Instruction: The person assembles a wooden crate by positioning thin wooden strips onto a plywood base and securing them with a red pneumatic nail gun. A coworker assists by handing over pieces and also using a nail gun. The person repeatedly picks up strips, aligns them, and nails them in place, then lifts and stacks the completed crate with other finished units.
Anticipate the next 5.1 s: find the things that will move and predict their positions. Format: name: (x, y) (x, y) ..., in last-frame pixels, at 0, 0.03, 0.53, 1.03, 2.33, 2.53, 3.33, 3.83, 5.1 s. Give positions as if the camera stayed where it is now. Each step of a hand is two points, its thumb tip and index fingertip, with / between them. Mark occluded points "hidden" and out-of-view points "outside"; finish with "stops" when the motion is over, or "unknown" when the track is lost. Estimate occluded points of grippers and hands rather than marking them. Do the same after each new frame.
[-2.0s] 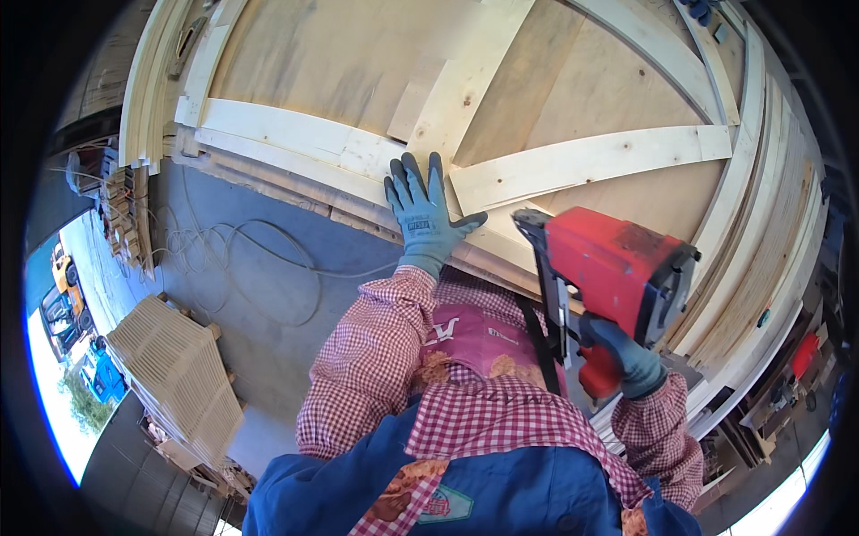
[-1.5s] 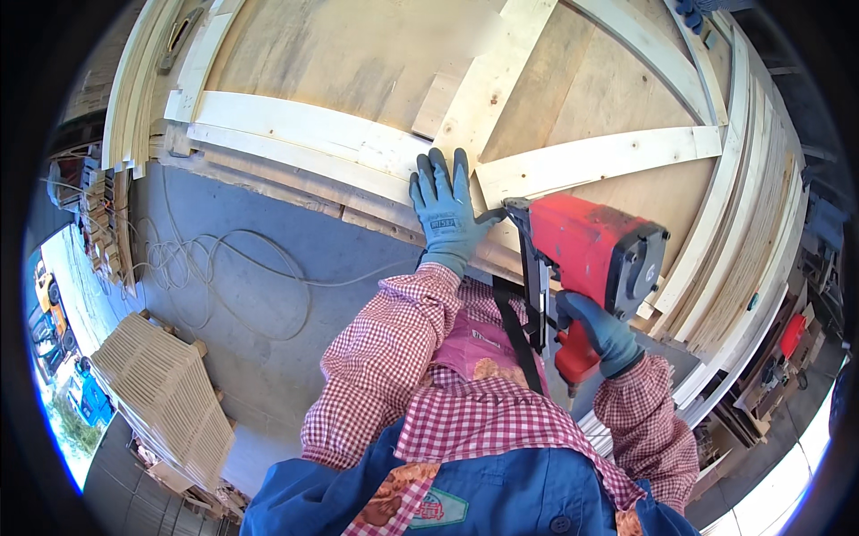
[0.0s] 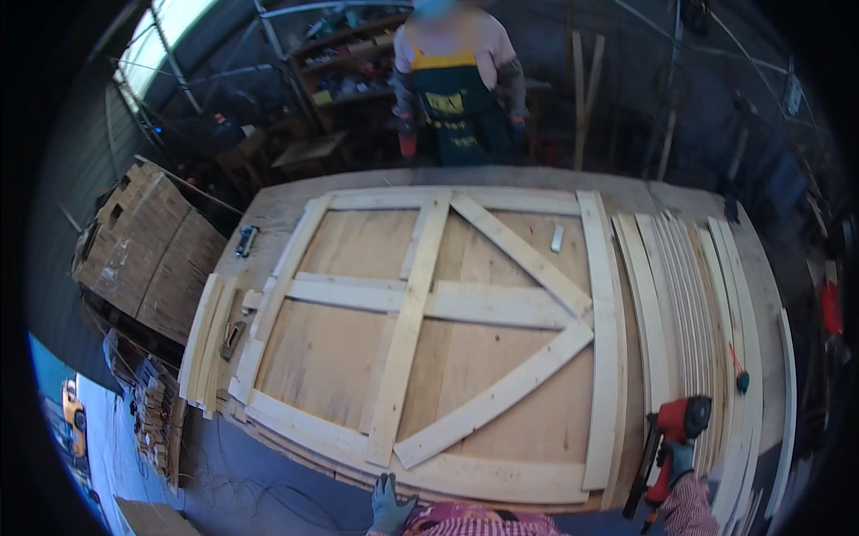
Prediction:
red pneumatic nail gun: (674, 431) (675, 427) (676, 407) (670, 406) (670, 406) (670, 406) (670, 406) hidden hidden
braced wooden crate frame: (416, 303) (416, 303) (416, 303) (416, 303) (416, 305) (426, 299) (384, 286) (418, 304) (151, 437)
left hand: (416, 499)/(389, 475) (413, 500)/(383, 477) (406, 498)/(377, 482) (343, 456)/(359, 463) (348, 475)/(360, 475) (361, 475)/(367, 474) (320, 450)/(349, 442) (334, 477)/(358, 473) outside
right hand: (665, 443)/(665, 445) (665, 437)/(665, 439) (675, 417)/(687, 409) (487, 420)/(489, 424) (496, 418)/(481, 428) (510, 413)/(491, 423) (465, 434)/(463, 455) (475, 298)/(489, 299) unknown

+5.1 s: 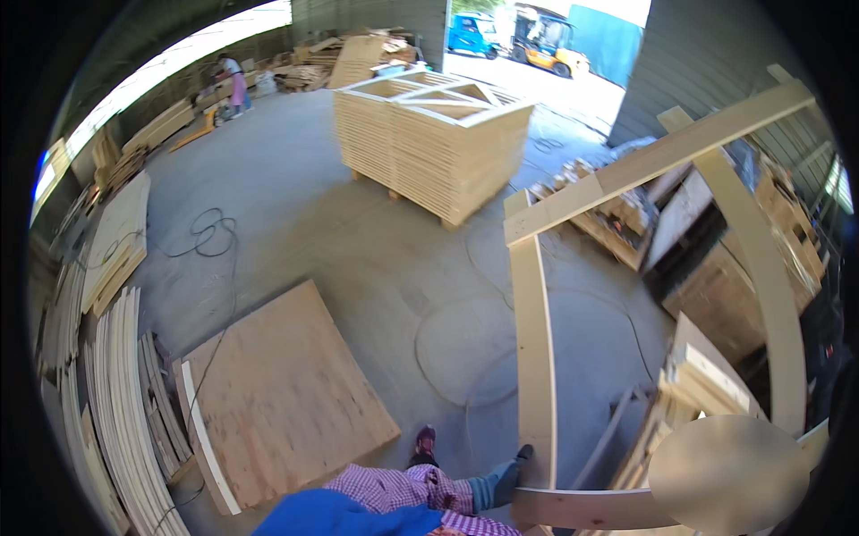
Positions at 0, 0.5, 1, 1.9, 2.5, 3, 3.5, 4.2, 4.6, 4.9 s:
braced wooden crate frame: (711, 335) (577, 162) (456, 77) (423, 62) (430, 77) (435, 81) (441, 90) (442, 77) stops
left hand: (525, 451)/(539, 463) (437, 305)/(450, 306) (377, 198)/(390, 201) (360, 129)/(367, 137) (372, 114)/(372, 121) (374, 113)/(373, 120) (375, 114)/(374, 118) (385, 107)/(390, 112) (383, 106)/(387, 112) (381, 90)/(387, 90)

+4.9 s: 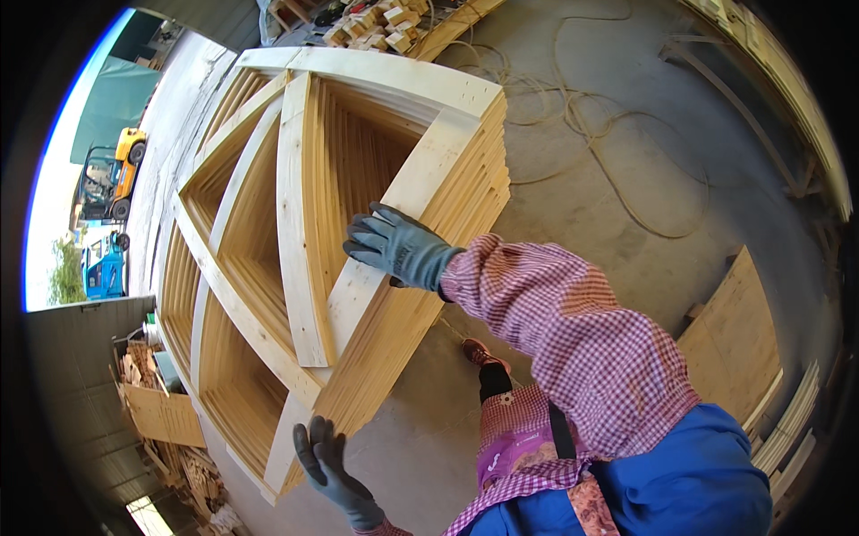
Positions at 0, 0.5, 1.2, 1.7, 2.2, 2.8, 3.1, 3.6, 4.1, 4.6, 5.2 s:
braced wooden crate frame: (242, 261) (287, 288) (322, 264) (313, 275) (301, 302) stops
left hand: (323, 444)/(306, 426) (359, 349)/(325, 346) (351, 350)/(322, 358) (344, 340)/(332, 356) (354, 332)/(336, 352) (349, 333)/(331, 356) (338, 335)/(323, 352) (332, 337)/(326, 350) (333, 336)/(322, 348) (331, 337)/(321, 347) (325, 341)/(312, 348)
right hand: (390, 281)/(350, 252) (413, 274)/(382, 257) (409, 267)/(380, 253) (408, 275)/(385, 266) (419, 275)/(389, 268) (422, 269)/(414, 277) (427, 265)/(419, 267) (436, 254)/(432, 243) (440, 242)/(444, 235) (444, 258)/(440, 242) (437, 278)/(441, 242)

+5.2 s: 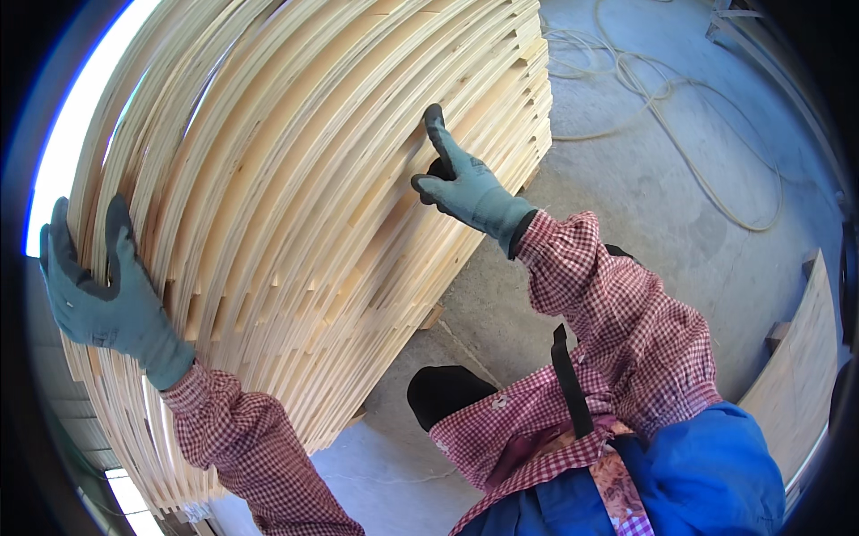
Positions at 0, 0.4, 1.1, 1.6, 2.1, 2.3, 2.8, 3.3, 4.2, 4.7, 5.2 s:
left hand: (106, 210)/(69, 204) (106, 213)/(72, 207) (104, 216)/(69, 214) (106, 222)/(70, 220) (165, 239)/(100, 240) (388, 269)/(370, 229) (379, 254)/(364, 221) (384, 250)/(368, 219) (384, 250)/(371, 216) (384, 254)/(363, 218) (381, 255)/(361, 219)
right hand: (420, 179)/(437, 115) (422, 175)/(454, 123) (437, 172)/(465, 128) (460, 180)/(479, 141) (458, 185)/(475, 148) (460, 185)/(476, 149) (461, 187)/(470, 155) (462, 191)/(476, 160) (475, 191)/(490, 167) (479, 195)/(493, 172) (479, 197)/(490, 177)

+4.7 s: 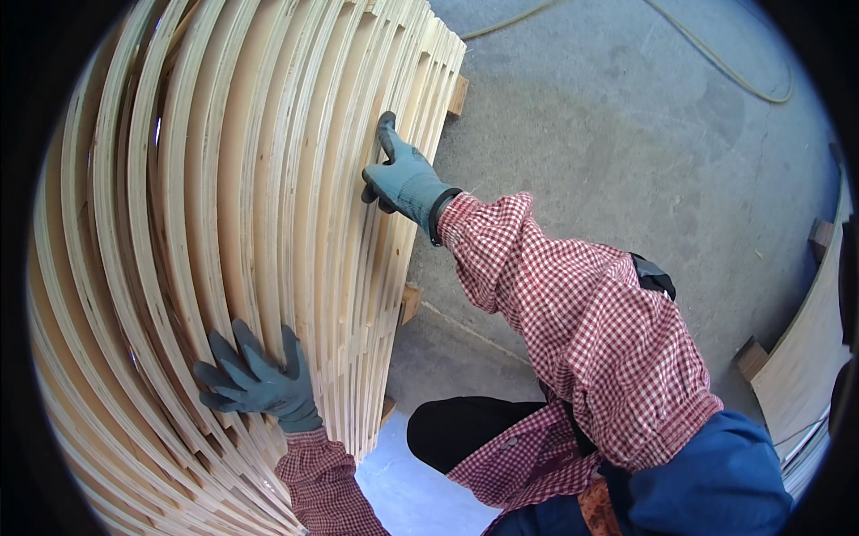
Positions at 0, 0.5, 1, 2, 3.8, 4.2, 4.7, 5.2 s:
left hand: (288, 330)/(234, 319) (287, 331)/(233, 322) (287, 331)/(231, 321) (286, 334)/(232, 328) (283, 333)/(241, 321) (287, 346)/(241, 333) (333, 391)/(280, 349) unknown
right hand: (376, 174)/(391, 123) (384, 169)/(393, 128) (393, 168)/(406, 131) (422, 153)/(430, 133) (451, 382)/(450, 386) (404, 397)/(402, 391) (549, 473)/(523, 457) unknown

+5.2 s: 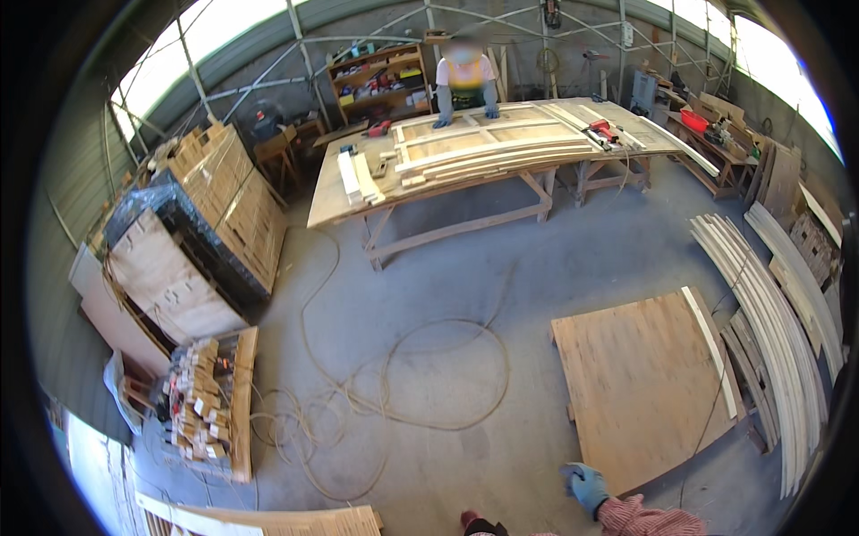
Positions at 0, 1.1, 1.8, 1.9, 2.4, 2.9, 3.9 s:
long pale wooden strip: (486, 150) (486, 150) (486, 150) (486, 150) (527, 175) (534, 161) (528, 162)
left hand: (411, 528)/(397, 525) (429, 331)/(423, 336) (503, 163)/(501, 165) (515, 158)/(512, 158) (486, 174)/(474, 169) (482, 183)/(478, 184) (510, 172)/(490, 169)
right hand: (566, 479)/(555, 472) (517, 210)/(530, 218) (557, 173)/(559, 175) (568, 182)/(570, 182) (577, 162)/(579, 161) (554, 160)/(558, 162) unknown

